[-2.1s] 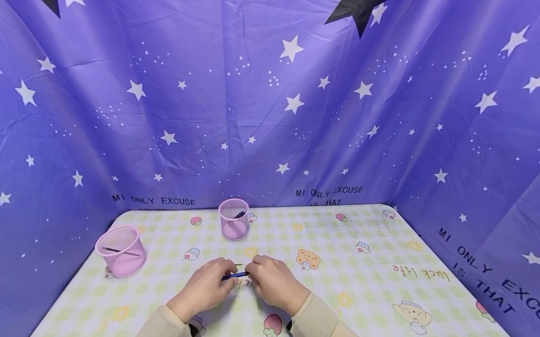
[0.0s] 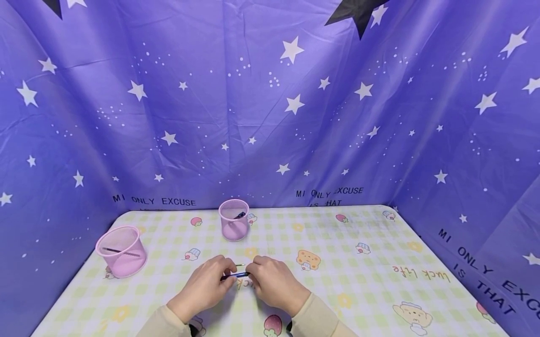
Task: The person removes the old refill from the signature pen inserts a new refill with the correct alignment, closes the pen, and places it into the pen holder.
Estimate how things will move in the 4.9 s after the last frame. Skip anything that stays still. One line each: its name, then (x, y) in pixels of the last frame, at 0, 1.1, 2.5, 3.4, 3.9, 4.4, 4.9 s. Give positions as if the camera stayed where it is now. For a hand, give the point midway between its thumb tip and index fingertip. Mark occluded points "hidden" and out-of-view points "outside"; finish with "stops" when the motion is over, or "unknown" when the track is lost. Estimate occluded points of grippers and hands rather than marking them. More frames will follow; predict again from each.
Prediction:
blue and black pen: (239, 274) (239, 275) (238, 276) (237, 269) (234, 263) stops
left hand: (241, 278) (239, 280) (238, 280) (236, 266) (233, 261) (232, 259) (231, 256)
right hand: (256, 278) (255, 279) (255, 281) (256, 273) (256, 268) stops

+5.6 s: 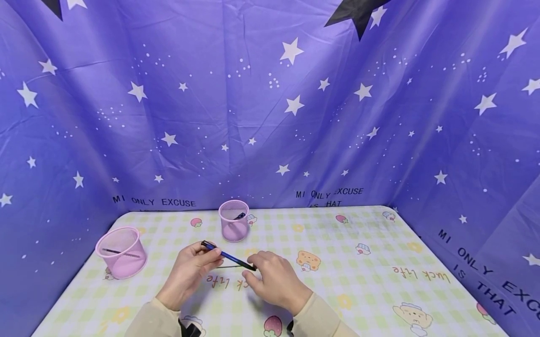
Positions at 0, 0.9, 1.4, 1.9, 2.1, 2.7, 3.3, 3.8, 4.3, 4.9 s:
blue and black pen: (229, 256) (223, 254) (221, 253) (219, 250) (217, 250) (214, 247) (212, 245) (208, 242) (203, 235) (198, 227)
left hand: (224, 251) (220, 249) (218, 248) (216, 245) (215, 244) (212, 243) (208, 240) (205, 238) (201, 231) (197, 223)
right hand: (252, 268) (259, 259) (259, 257) (260, 253) (261, 250) (261, 244) (257, 239) (256, 234) (253, 229) (249, 225)

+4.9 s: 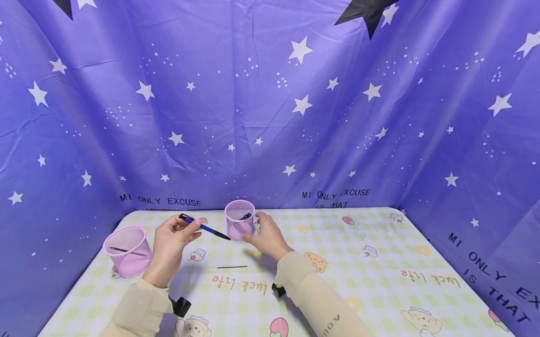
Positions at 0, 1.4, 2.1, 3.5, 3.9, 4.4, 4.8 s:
blue and black pen: (205, 227) (204, 213) (206, 210) (217, 209) (220, 210) (224, 213) (228, 214)
left hand: (204, 223) (202, 210) (204, 206) (214, 206) (218, 207) (222, 208) (225, 208)

